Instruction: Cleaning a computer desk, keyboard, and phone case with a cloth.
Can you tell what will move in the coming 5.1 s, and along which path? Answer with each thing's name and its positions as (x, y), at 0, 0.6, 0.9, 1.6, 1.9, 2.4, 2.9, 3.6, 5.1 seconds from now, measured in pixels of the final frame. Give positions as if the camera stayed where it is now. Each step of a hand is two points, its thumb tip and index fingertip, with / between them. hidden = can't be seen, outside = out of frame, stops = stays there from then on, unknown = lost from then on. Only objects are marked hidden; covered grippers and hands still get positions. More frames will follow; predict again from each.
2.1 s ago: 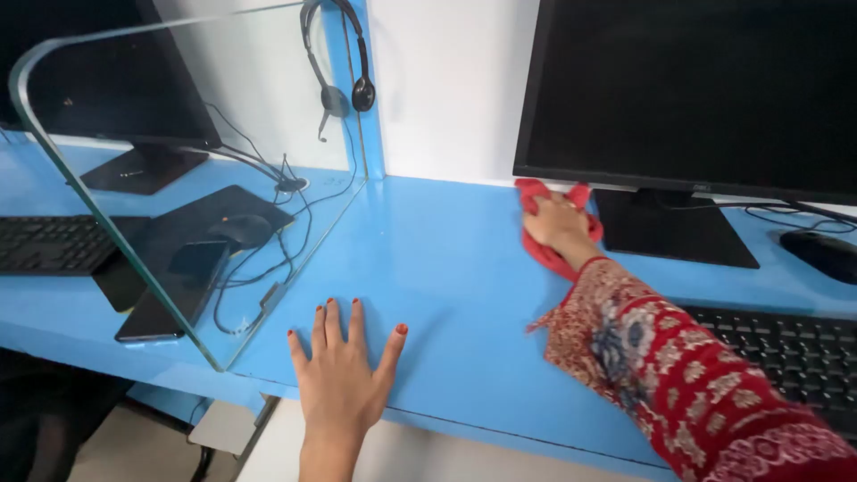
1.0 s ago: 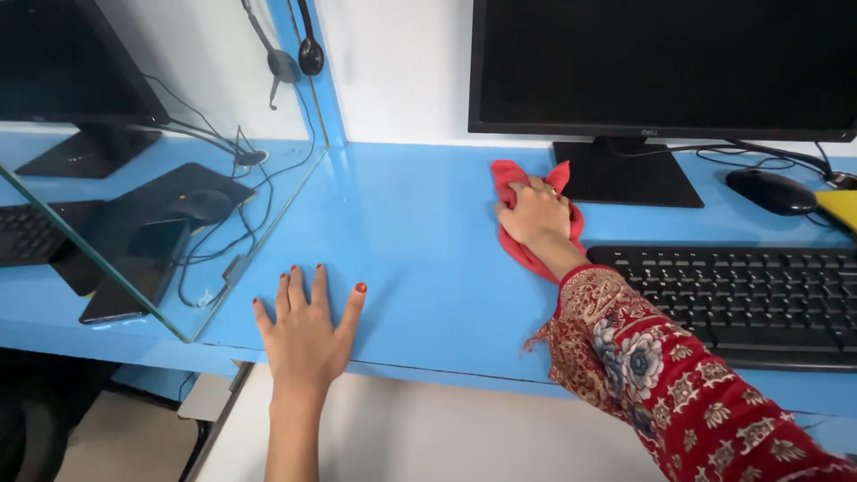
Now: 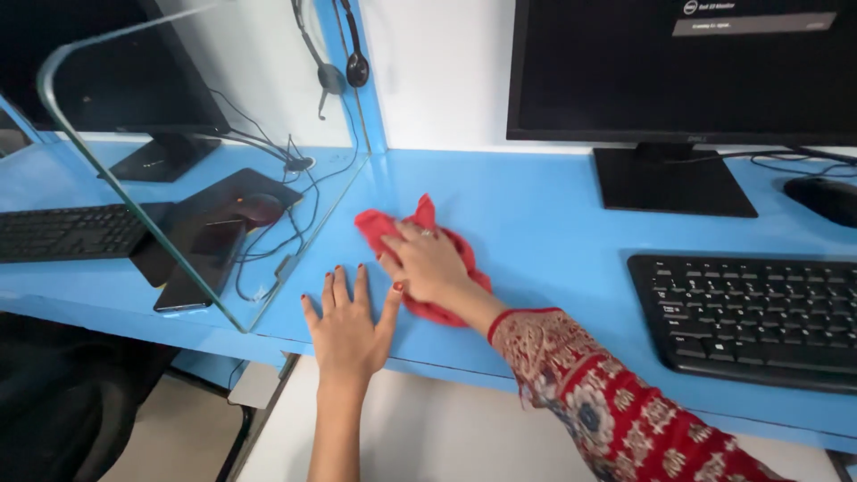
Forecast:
red cloth: (426, 261) (570, 269) (558, 239) (556, 235) (556, 234) (534, 243) (439, 319) (555, 284) (433, 277)
right hand: (385, 259)/(387, 237) (524, 260)/(522, 226) (513, 233)/(527, 200) (511, 227)/(527, 196) (511, 225)/(527, 196) (491, 233)/(506, 205) (397, 321)/(393, 283) (507, 271)/(519, 235) (396, 291)/(385, 251)

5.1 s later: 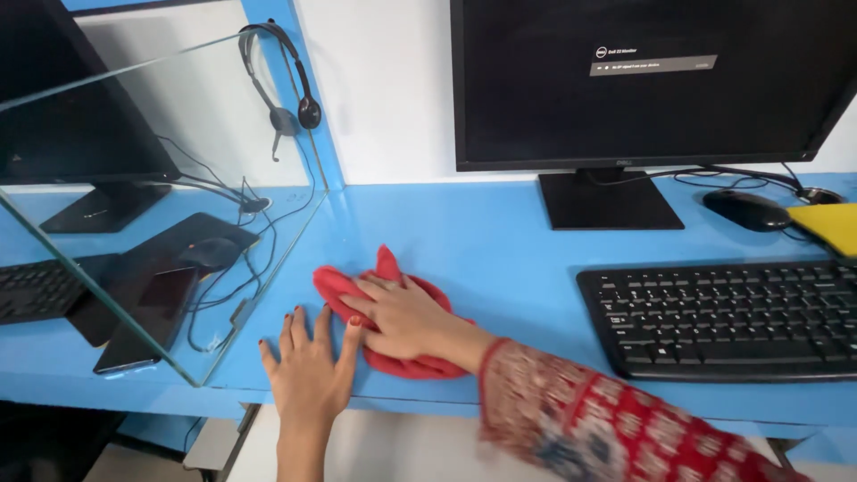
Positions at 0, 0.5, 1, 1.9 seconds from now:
red cloth: (399, 316) (507, 211) (525, 260) outside
black Logitech keyboard: (743, 321) (743, 321) (743, 321) (822, 342)
left hand: (356, 327)/(323, 306) (363, 325)/(326, 305) (357, 331)/(323, 312) (739, 411)/(699, 278)
right hand: (362, 334)/(348, 293) (473, 203)/(486, 182) (487, 247)/(508, 224) outside

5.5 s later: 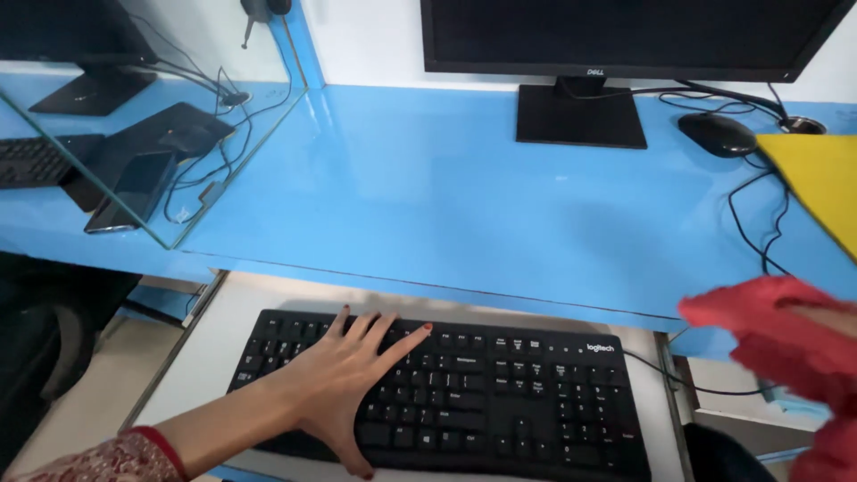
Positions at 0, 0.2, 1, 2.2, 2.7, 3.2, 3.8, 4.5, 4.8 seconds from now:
red cloth: hidden (813, 313) (575, 208) (701, 233) (499, 210) (657, 216) (572, 260) (610, 248) (533, 125)
black Logitech keyboard: (435, 395) (435, 401) (468, 353) stops
left hand: (360, 479)/(420, 323) (364, 479)/(422, 327) (455, 168)/(434, 140) (452, 174)/(439, 151) (444, 176)/(439, 152) (445, 172)/(441, 152) (448, 173)/(443, 154) (439, 169)/(435, 149) (440, 168)/(436, 146)

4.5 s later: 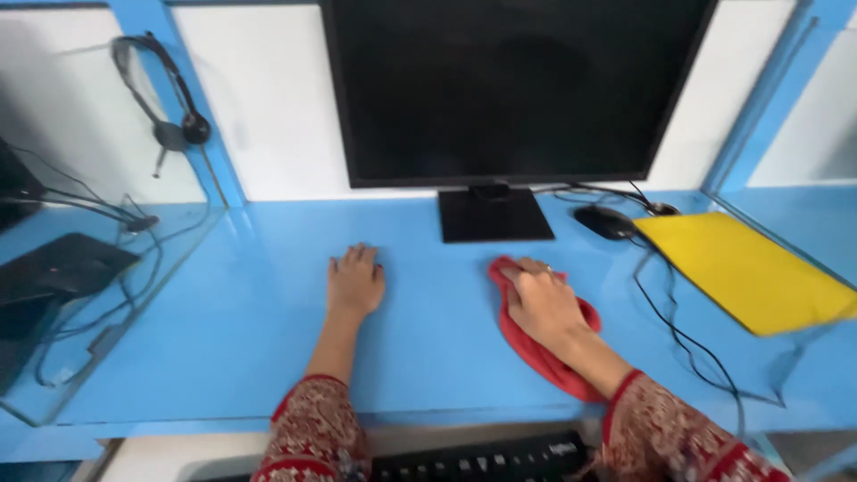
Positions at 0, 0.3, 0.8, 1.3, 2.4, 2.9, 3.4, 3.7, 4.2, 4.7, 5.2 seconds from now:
red cloth: (546, 328) (457, 220) (476, 236) (595, 275) (598, 251) (508, 291) (503, 301) (506, 300) (567, 301) (600, 297) (616, 327)
right hand: (513, 291)/(507, 270) (428, 219)/(425, 196) (445, 231)/(453, 214) (566, 265)/(561, 241) (563, 239)/(568, 230) (464, 281)/(462, 248) (453, 277)/(457, 247) (454, 270)/(477, 256) (521, 262)/(526, 238) (560, 253)/(587, 252) (573, 310)/(575, 267)

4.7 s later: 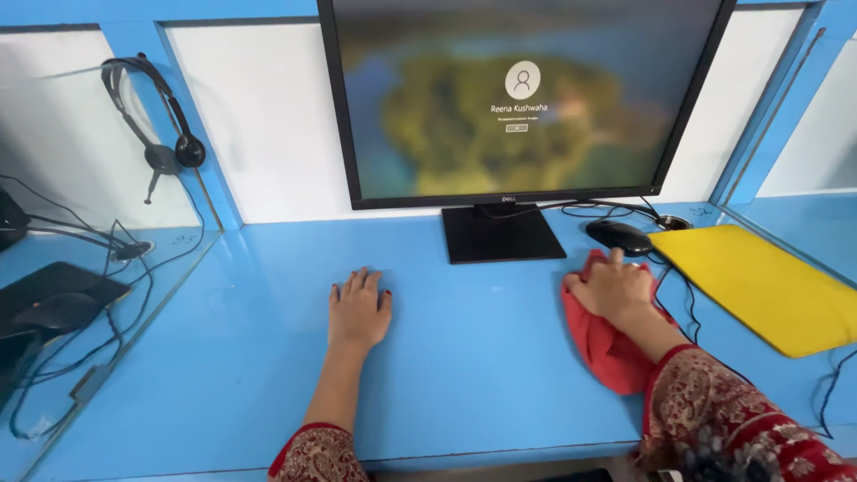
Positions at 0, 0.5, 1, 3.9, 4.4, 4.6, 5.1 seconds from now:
red cloth: (613, 324) (634, 359) (634, 323) (682, 398) (654, 417) stops
right hand: (569, 277)/(597, 275) (586, 340)/(586, 293) (593, 302)/(611, 288) (643, 376)/(644, 343) (727, 413)/(708, 373) outside outside

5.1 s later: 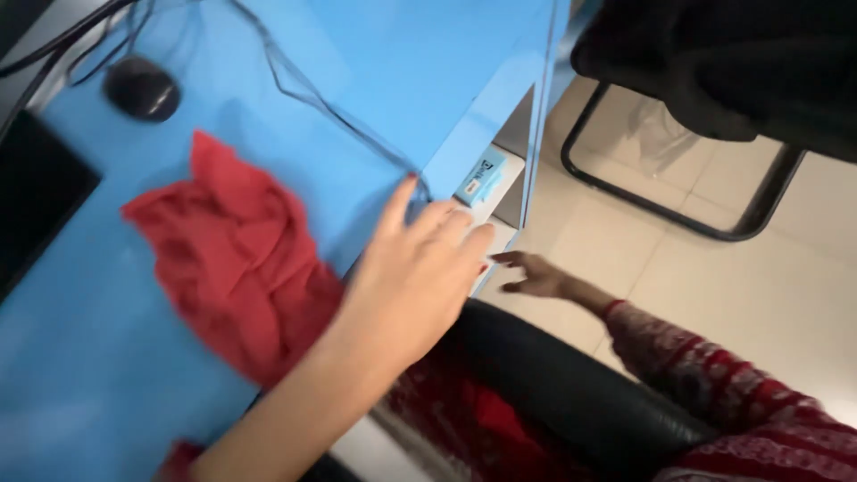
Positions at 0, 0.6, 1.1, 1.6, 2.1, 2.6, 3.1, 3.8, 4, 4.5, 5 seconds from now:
red cloth: (238, 257) (238, 257) (238, 257) (238, 257) (238, 257) (238, 257) (238, 257) (238, 257) (238, 257) (213, 155) (19, 280)
black headset with microphone: hidden (519, 271) (650, 227) (567, 225) outside hidden hidden outside outside stops
left hand: (472, 263)/(475, 234) (505, 230)/(517, 208) (541, 167)/(526, 158) (623, 171)/(595, 135) outside unknown
right hand: (502, 290)/(492, 258) (535, 232)/(530, 243) (615, 210)/(611, 221) outside/(456, 23) outside unknown

